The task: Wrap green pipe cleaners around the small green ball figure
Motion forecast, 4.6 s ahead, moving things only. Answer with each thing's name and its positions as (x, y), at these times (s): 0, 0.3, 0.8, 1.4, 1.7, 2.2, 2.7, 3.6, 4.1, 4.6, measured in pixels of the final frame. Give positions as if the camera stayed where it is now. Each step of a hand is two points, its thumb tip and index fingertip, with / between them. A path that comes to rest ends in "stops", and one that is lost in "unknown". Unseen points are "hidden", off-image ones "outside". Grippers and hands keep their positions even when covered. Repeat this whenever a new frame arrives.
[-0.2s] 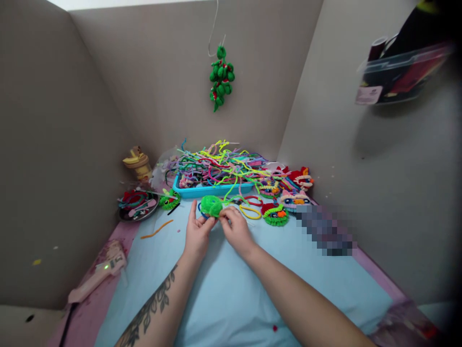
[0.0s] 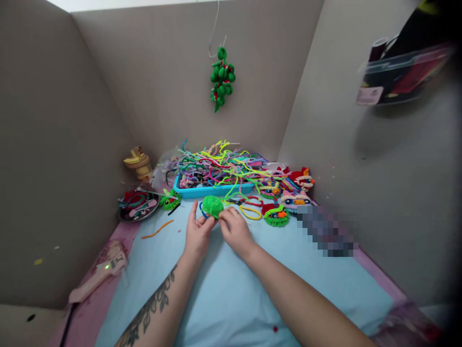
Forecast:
small green ball figure: (212, 206) (212, 206) (215, 209) (226, 220) (226, 217) (223, 228) (220, 227) (220, 222) stops
green pipe cleaner: (229, 196) (229, 196) (229, 195) (247, 201) (246, 199) (254, 204) (246, 229) (255, 223) (257, 220) (253, 211)
left hand: (215, 218)/(197, 202) (217, 218)/(199, 202) (218, 219)/(198, 201) (225, 226)/(212, 205) (224, 224)/(210, 205) (219, 220)/(207, 206) (213, 216)/(205, 206) (214, 220)/(215, 226) (217, 222)/(220, 225) (219, 223)/(222, 222)
right hand: (222, 220)/(216, 221) (222, 221)/(216, 222) (221, 216)/(222, 211) (238, 205)/(236, 205) (222, 217)/(219, 214) (226, 214)/(224, 216) (224, 220)/(223, 216) (225, 217)/(224, 219) stops

